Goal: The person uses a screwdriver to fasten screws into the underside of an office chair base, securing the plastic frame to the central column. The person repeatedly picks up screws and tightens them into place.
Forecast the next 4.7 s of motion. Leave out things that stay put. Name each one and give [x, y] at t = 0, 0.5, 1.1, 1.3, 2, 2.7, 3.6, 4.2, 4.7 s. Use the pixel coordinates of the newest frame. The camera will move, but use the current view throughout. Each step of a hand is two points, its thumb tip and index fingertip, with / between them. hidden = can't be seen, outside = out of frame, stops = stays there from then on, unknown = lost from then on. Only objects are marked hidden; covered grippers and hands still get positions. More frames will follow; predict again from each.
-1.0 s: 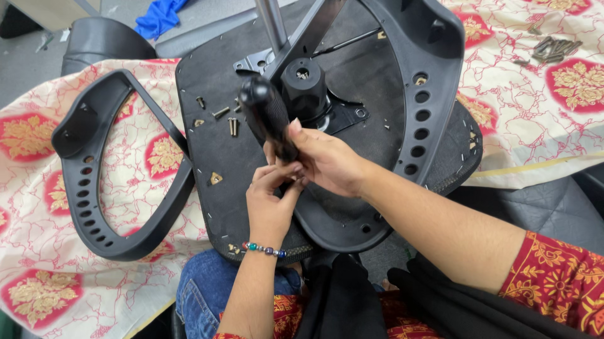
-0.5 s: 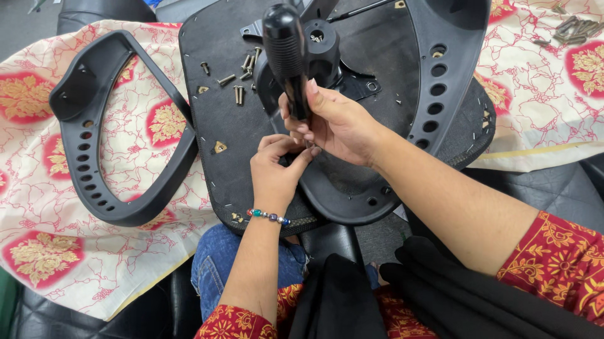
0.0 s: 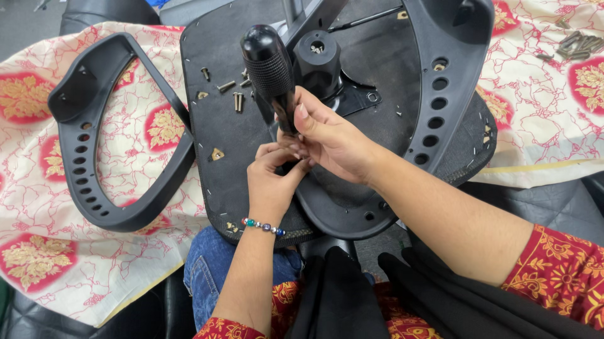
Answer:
black-handled screwdriver: [278, 94] [282, 94] [263, 116] [275, 100] [282, 99] [279, 90] [276, 95] [273, 100] [267, 109]
left hand: [311, 162]/[302, 156] [316, 169]/[307, 149] [322, 175]/[315, 153] [330, 177]/[314, 147] [330, 174]/[319, 145] [331, 173]/[316, 150] [327, 173]/[318, 153] [325, 168]/[318, 151] [325, 166]/[317, 137]
right hand: [301, 105]/[277, 112] [307, 98]/[276, 122] [288, 120]/[270, 129] [298, 103]/[273, 125] [300, 101]/[267, 126] [302, 100]/[278, 120] [298, 105]/[274, 122] [296, 106]/[274, 128] [293, 110]/[268, 134]

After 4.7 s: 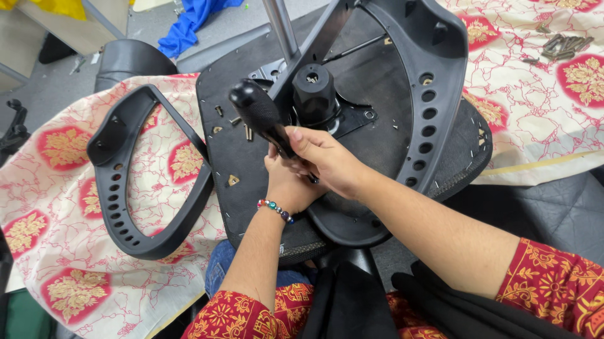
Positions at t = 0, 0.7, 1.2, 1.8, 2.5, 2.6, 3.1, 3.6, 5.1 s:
black-handled screwdriver: [271, 130] [296, 117] [329, 134] [353, 152] [362, 150] stops
left hand: [330, 182]/[321, 155] [328, 180]/[317, 169] [334, 176]/[322, 173] [324, 161]/[323, 173] [312, 155]/[315, 155] [312, 157]/[316, 156] [311, 181]/[313, 178] [311, 179]/[318, 174] [309, 176]/[308, 164]
right hand: [294, 130]/[274, 152] [313, 116]/[286, 141] [336, 149]/[344, 140] [367, 150]/[348, 149] [315, 175]/[310, 136] [315, 175]/[309, 134] [313, 185]/[305, 147] [316, 192]/[308, 146] [332, 166]/[323, 138]

